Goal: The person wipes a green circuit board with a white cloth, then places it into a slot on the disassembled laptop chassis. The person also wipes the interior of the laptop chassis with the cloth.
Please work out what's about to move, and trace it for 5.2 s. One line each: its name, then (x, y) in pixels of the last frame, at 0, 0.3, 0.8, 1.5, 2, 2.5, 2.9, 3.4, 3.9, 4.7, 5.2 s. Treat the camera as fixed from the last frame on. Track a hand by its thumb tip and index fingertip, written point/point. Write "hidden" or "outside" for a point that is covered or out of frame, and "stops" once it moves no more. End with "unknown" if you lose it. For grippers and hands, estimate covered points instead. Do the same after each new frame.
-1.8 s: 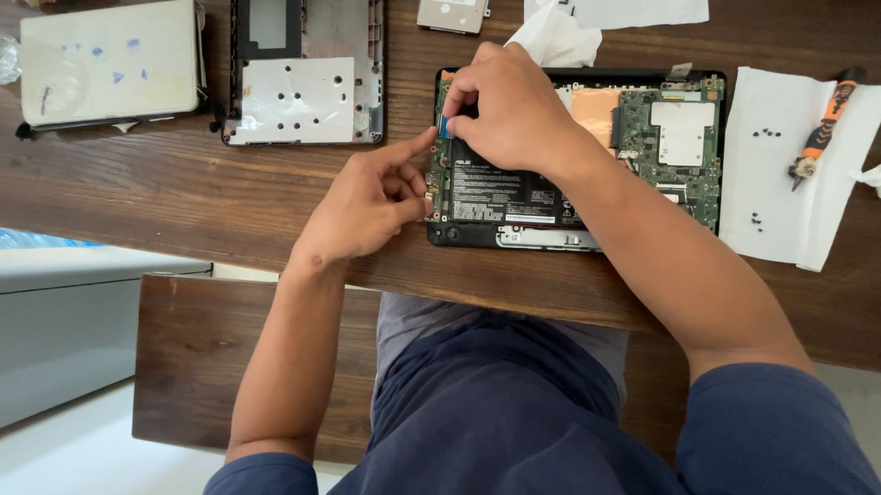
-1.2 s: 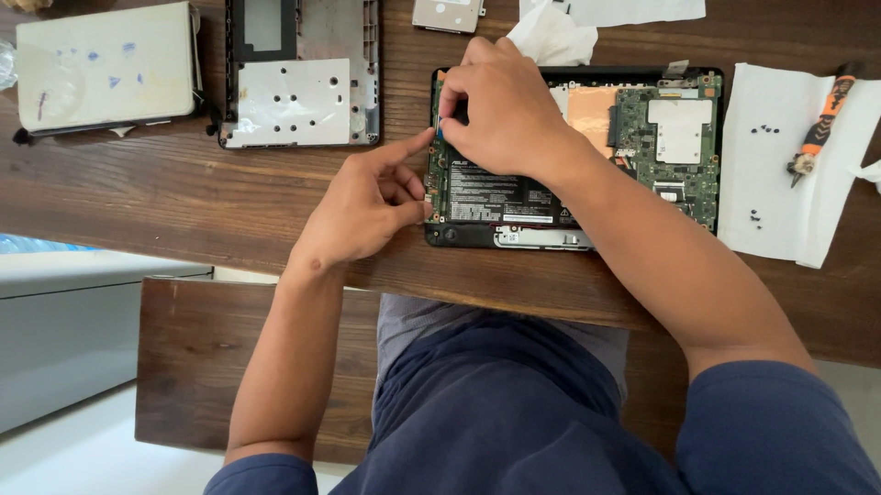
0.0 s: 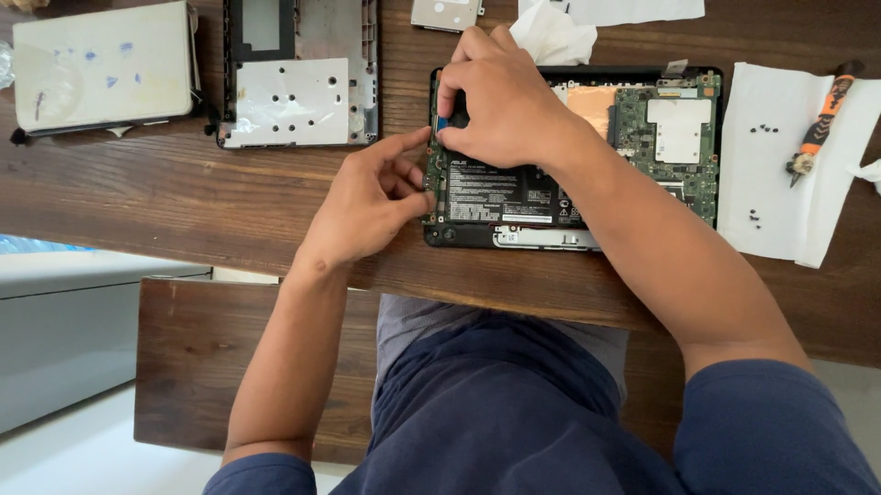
left hand: (428, 200)/(431, 133) (431, 187)/(428, 134) (433, 189)/(431, 135) (431, 189)/(431, 137) (434, 185)/(432, 128) (436, 172)/(437, 133) (437, 169)/(438, 133) (437, 143)/(440, 143) (429, 143)/(432, 145) (423, 141)/(425, 145) (421, 144)/(425, 146)
right hand: (442, 132)/(449, 122) (447, 136)/(450, 118) (440, 135)/(450, 119) (468, 103)/(445, 121) (458, 112)/(449, 126) (462, 115)/(452, 120) (464, 108)/(455, 111) (458, 95)/(457, 99) (477, 60)/(485, 65) (493, 52)/(500, 44) (491, 60)/(496, 48)

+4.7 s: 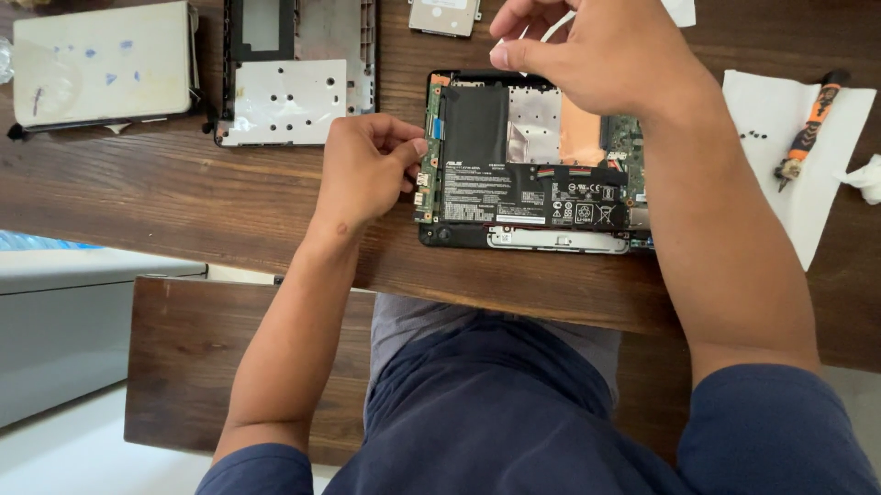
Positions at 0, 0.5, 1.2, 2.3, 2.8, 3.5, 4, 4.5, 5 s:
left hand: (424, 139)/(426, 143) (422, 142)/(426, 145) (435, 149)/(428, 155) (429, 189)/(432, 149) (429, 201)/(431, 148) (428, 205)/(429, 144) (422, 187)/(429, 141) (429, 200)/(426, 164) (426, 223)/(420, 209)
right hand: (495, 51)/(502, 43) (493, 58)/(499, 47) (500, 54)/(502, 46) (493, 80)/(487, 64) (444, 118)/(434, 104) (445, 114)/(456, 127) (439, 147)/(452, 121) (443, 123)/(449, 128) (436, 127)/(424, 137)

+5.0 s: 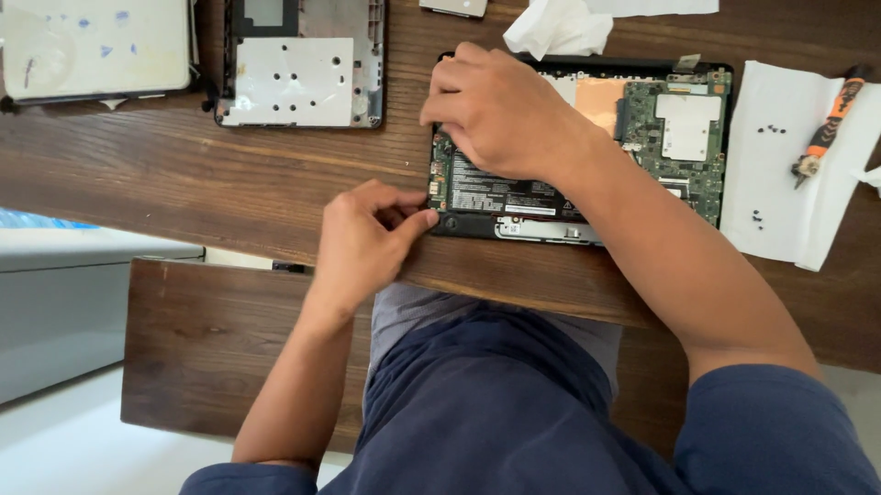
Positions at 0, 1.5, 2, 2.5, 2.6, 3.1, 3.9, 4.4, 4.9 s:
narrow green circuit board with blue ribbon cable: (440, 139) (444, 139) (446, 141) (446, 142) (445, 143) (445, 144) (447, 146) (446, 153) (447, 156)
left hand: (434, 214)/(428, 199) (434, 183)/(435, 201) (437, 185)/(434, 199) (445, 196)/(432, 208) (444, 197)/(430, 205) (439, 199)/(437, 168) (437, 211)/(434, 186) (447, 213)/(435, 215) (441, 207)/(438, 205)
right hand: (446, 115)/(434, 125) (453, 102)/(455, 119) (451, 102)/(457, 120) (452, 107)/(452, 122) (451, 110)/(451, 120) (448, 115)/(449, 119) (449, 140)/(462, 120) (444, 157)/(446, 153) (443, 178)/(447, 175)

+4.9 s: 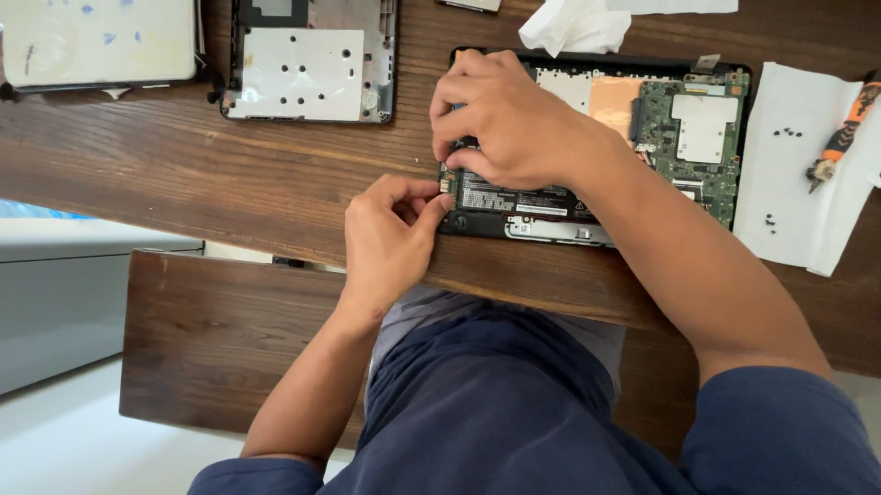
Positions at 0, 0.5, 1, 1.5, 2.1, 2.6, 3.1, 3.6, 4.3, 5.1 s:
left hand: (444, 198)/(441, 195) (442, 195)/(444, 198) (450, 181)/(442, 197) (445, 183)/(443, 204) (450, 205)/(441, 219) (452, 226)/(444, 210) (452, 235)/(447, 208) (455, 245)/(437, 212) (453, 241)/(443, 217) (453, 239)/(446, 218)
right hand: (447, 169)/(451, 165) (446, 164)/(448, 162) (453, 128)/(450, 114) (454, 122)/(447, 63) (446, 143)/(440, 66) (458, 114)/(450, 68) (454, 112)/(450, 84) (445, 198)/(435, 92) (437, 161)/(437, 81) (440, 138)/(442, 80)

